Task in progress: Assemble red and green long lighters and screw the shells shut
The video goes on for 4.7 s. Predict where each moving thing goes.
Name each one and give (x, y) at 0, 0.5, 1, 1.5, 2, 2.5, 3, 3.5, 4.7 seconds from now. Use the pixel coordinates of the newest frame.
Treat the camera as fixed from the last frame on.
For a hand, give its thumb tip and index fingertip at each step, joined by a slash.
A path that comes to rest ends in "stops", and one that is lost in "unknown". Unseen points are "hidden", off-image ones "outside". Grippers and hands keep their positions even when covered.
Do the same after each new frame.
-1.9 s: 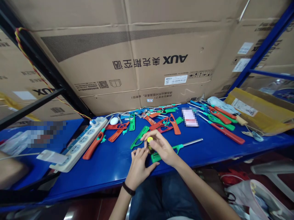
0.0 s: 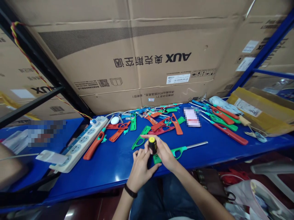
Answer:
right hand: (156, 140)/(144, 142) (156, 144)/(151, 144) (156, 144)/(153, 141) (155, 145)/(151, 144) (157, 142)/(149, 143) (153, 145)/(151, 143) (156, 143)/(151, 143) (154, 144)/(149, 144) (155, 143)/(147, 143)

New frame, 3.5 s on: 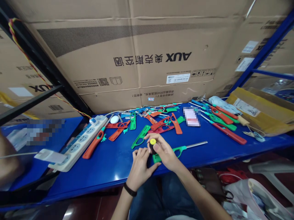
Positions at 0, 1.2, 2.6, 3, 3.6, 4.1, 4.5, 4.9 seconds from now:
black and yellow screwdriver: (153, 146) (154, 144) (164, 148) (180, 130) (167, 136) stops
green long lighter: (177, 151) (178, 152) (177, 155) (178, 156) (177, 152) (176, 155) (92, 146) (92, 143)
left hand: (158, 162)/(155, 153) (157, 161)/(155, 154) (159, 162)/(154, 154) (159, 162)/(156, 156) (158, 159)/(156, 155) (155, 164)/(154, 162) (85, 155)/(82, 159) (110, 134)/(109, 129)
right hand: (155, 143)/(149, 143) (156, 142)/(147, 142) (146, 149)/(168, 147) (173, 126)/(183, 128) (171, 151)/(170, 146) (176, 157)/(169, 152) (191, 161)/(185, 155) (186, 161)/(180, 158)

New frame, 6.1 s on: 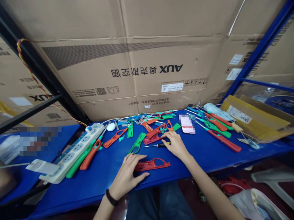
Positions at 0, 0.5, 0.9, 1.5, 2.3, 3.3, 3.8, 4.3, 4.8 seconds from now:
red lighter shell half: (153, 164) (163, 166) (164, 164) (164, 169) (165, 164) (162, 157) stops
red lighter shell half: (155, 132) (156, 131) (155, 131) (164, 156) (160, 150) stops
metal nozzle tube with wires: hidden hidden hidden hidden hidden hidden (132, 115) (158, 136) (181, 145)
left hand: (148, 172)/(148, 158) (157, 172)/(158, 164) (157, 170)/(156, 159) (162, 176)/(160, 166) (138, 122)/(137, 123) (155, 112)/(154, 109) (136, 107)/(133, 109) (147, 134)/(145, 142) (141, 148)/(148, 150)
right hand: (164, 140)/(162, 139) (161, 135)/(159, 131) (159, 131)/(157, 130) (169, 155)/(167, 158) (179, 174)/(175, 167) (189, 172)/(183, 168) (180, 168)/(174, 166) (160, 146)/(156, 137) (177, 144)/(174, 140)

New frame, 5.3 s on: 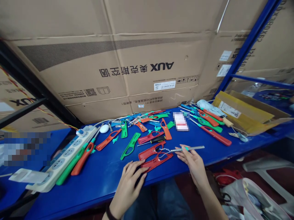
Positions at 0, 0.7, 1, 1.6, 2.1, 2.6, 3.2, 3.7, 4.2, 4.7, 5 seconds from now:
red lighter shell half: (156, 162) (158, 165) (154, 163) (155, 162) (155, 162) (154, 162) (154, 163) (154, 161) (155, 160) (150, 158) (150, 159)
metal nozzle tube with wires: (187, 149) (183, 154) (186, 157) (188, 159) (187, 161) (185, 161) (186, 163) (188, 162) (184, 154) (176, 152) (177, 152)
left hand: (144, 174)/(149, 168) (146, 174)/(152, 169) (146, 173)/(151, 168) (150, 169)/(152, 167) (150, 170)/(151, 166) (150, 170)/(151, 164) (150, 170)/(153, 162) (150, 169)/(156, 160) (149, 166)/(155, 159) (145, 164)/(150, 156) (144, 166)/(150, 158)
right hand: (181, 147)/(180, 144) (182, 151)/(179, 149) (182, 155)/(180, 152) (181, 153)/(185, 160) (181, 153)/(182, 157) (181, 153)/(180, 156) (180, 154)/(182, 160) (181, 153)/(186, 163) (176, 149)/(182, 155) (184, 140)/(189, 136) (156, 152)/(156, 152)

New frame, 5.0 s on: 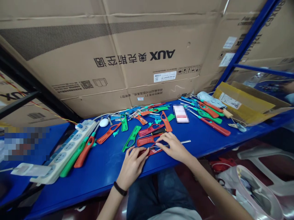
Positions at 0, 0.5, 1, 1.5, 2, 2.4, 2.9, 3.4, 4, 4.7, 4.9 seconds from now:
metal nozzle tube with wires: (177, 143) (176, 147) (176, 147) (176, 147) (176, 147) (176, 147) (173, 146) (173, 148) (172, 147) stops
left hand: (146, 157)/(151, 149) (145, 160)/(150, 153) (145, 160)/(150, 153) (148, 159)/(151, 149) (154, 156)/(156, 152) (153, 155)/(155, 152) (152, 156)/(154, 152) (151, 156)/(153, 152) (152, 156)/(155, 155) stops
right hand: (157, 144)/(157, 143) (153, 127)/(150, 126) (149, 125)/(148, 124) (143, 129)/(145, 127) (142, 130)/(144, 127) (144, 129)/(146, 126) (162, 147)/(163, 147) (160, 149)/(160, 151) (160, 151)/(158, 153) (164, 150)/(159, 153) (163, 150)/(159, 153)

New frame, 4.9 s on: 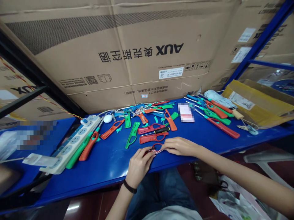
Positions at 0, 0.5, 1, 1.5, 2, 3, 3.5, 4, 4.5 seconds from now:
right hand: (166, 150)/(161, 151) (166, 149)/(161, 150) (164, 149)/(163, 149) (169, 147)/(161, 147) (170, 146)/(168, 145) (170, 144)/(167, 145) (164, 149)/(162, 146) (163, 122)/(163, 122) (155, 120)/(156, 119)

